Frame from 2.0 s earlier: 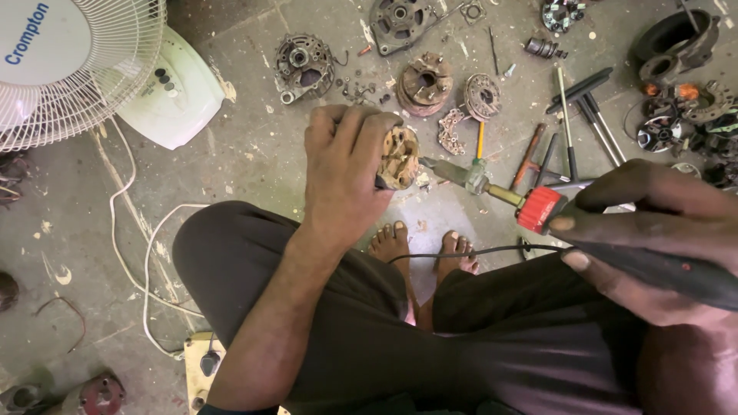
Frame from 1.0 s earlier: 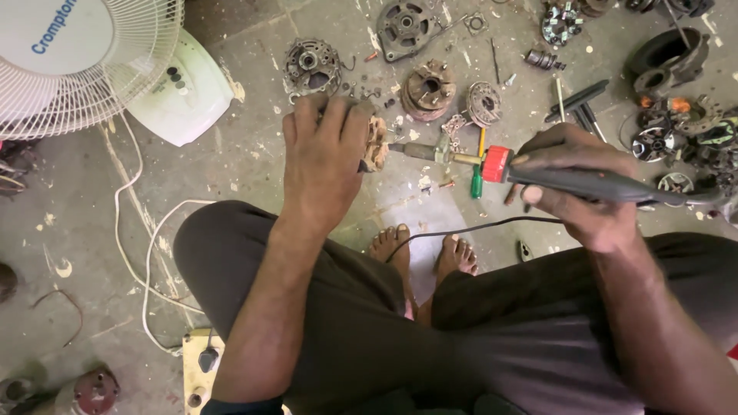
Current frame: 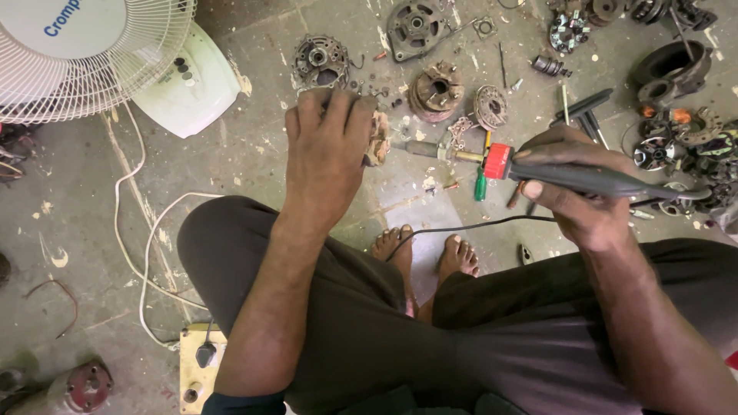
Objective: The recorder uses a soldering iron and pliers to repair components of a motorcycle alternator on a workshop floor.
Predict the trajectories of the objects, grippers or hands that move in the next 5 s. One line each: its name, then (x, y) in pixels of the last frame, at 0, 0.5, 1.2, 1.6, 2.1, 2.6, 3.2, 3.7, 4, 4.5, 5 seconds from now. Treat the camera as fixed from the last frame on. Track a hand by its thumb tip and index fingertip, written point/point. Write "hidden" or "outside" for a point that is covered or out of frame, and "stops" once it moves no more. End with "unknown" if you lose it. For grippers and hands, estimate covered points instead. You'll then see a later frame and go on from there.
black soldering iron with red collar: (526, 168) (527, 170) (525, 169) (522, 171) (519, 173) (518, 172) (517, 174) (521, 142) (482, 148) (397, 154) (365, 181)
cylindrical solenoid with tan end cap: (368, 137) (364, 135) (364, 133) (364, 132) (362, 132) (362, 130) (363, 132) (350, 121) (314, 113) (280, 112) (302, 117)
left hand: (352, 135)/(369, 102) (359, 163)/(368, 100) (350, 135)/(364, 97) (352, 129)/(364, 95) (345, 130)/(362, 94) (346, 146)/(359, 95) (348, 129)/(362, 95) (341, 127)/(350, 92) (344, 137)/(311, 88) (323, 127)/(280, 91) (326, 137)/(287, 91)
right hand: (532, 192)/(524, 165) (528, 192)/(523, 167) (529, 191)/(523, 165) (522, 192)/(519, 165) (520, 194)/(519, 166) (516, 194)/(518, 166) (513, 199)/(516, 168) (534, 163)/(531, 138) (490, 166)/(487, 136) (402, 151)/(399, 148) (371, 175)/(365, 181)

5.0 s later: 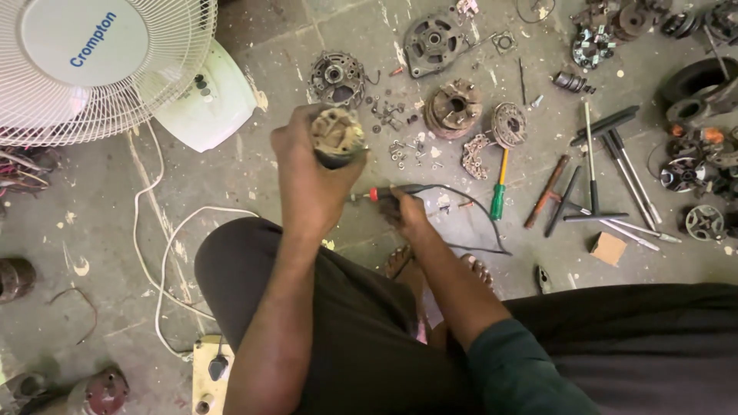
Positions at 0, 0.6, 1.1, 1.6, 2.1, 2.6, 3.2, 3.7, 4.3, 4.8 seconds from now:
cylindrical solenoid with tan end cap: (337, 137) (445, 185) (484, 196) (501, 201) (484, 188) (466, 186) (446, 186) (439, 185) (468, 185) (424, 182)
red-handled pliers: (543, 280) (543, 280) (543, 280) (543, 280) (543, 280) (543, 280) (579, 307) (601, 323) hidden hidden
left hand: (360, 157)/(324, 112) (464, 205)/(455, 154) (503, 216)/(494, 174) (510, 222)/(513, 177) (486, 213)/(485, 159) (472, 209)/(469, 161) (470, 208)/(458, 162) (465, 203)/(448, 168) (494, 201)/(482, 154) (467, 197)/(430, 148)
right hand: (393, 186)/(386, 193) (452, 222)/(454, 215) (619, 227)/(612, 212) (578, 197)/(578, 191) (607, 188)/(622, 173) (590, 208)/(596, 199) outside (596, 332)/(616, 332) (597, 254)/(607, 235) (710, 235)/(714, 203)

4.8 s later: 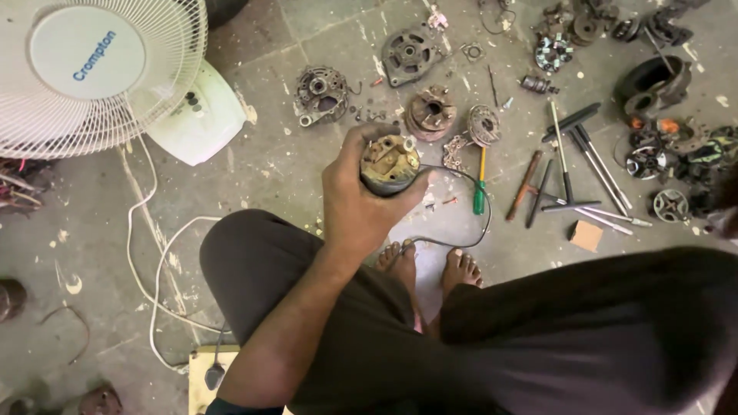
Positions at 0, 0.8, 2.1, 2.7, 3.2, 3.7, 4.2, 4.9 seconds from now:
cylindrical solenoid with tan end cap: (390, 165) (392, 163) (419, 180) (423, 182) (417, 181) (424, 199) (426, 192) (429, 195)
red-handled pliers: hidden (484, 207) (501, 223) (521, 233) (534, 212) (540, 221) (526, 241) (498, 249)
left hand: (432, 178)/(395, 131) (408, 183)/(387, 112) (419, 197)/(425, 145) (425, 202)/(430, 148) (449, 202)/(425, 155) (447, 219)/(431, 173) (444, 210)/(419, 156) (445, 211)/(423, 159)
right hand: (672, 212)/(675, 180) (493, 252)/(494, 217) (527, 273)/(516, 229) (536, 272)/(517, 257) (548, 250)/(549, 206) (571, 239)/(582, 203) (527, 285)/(537, 253) (501, 279)/(513, 249)

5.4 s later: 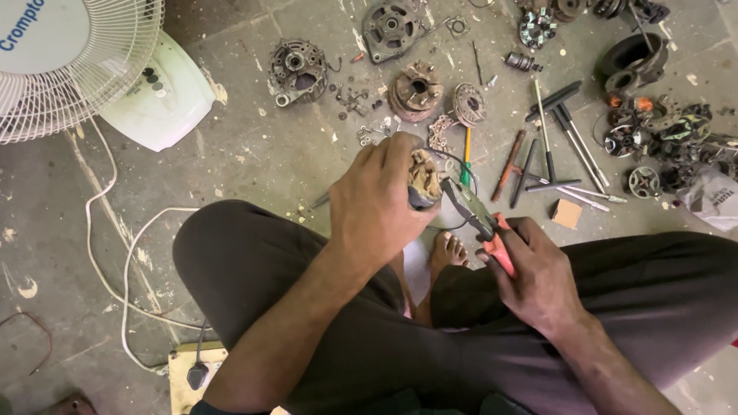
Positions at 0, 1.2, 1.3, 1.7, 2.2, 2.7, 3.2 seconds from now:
red-handled pliers: (484, 228) (483, 243) (482, 242) (490, 234) (546, 201) (510, 169) (534, 203)
left hand: (435, 198)/(414, 144) (434, 185)/(425, 142) (434, 187)/(425, 140) (435, 186)/(431, 143) (447, 189)/(420, 142) (452, 199)/(430, 156) (442, 172)/(407, 124)
right hand: (488, 259)/(494, 227) (483, 280)/(465, 272) (482, 281)/(466, 268) (486, 275)/(487, 244) (521, 232)/(531, 200) (500, 201)/(512, 164) (528, 242)/(535, 201)

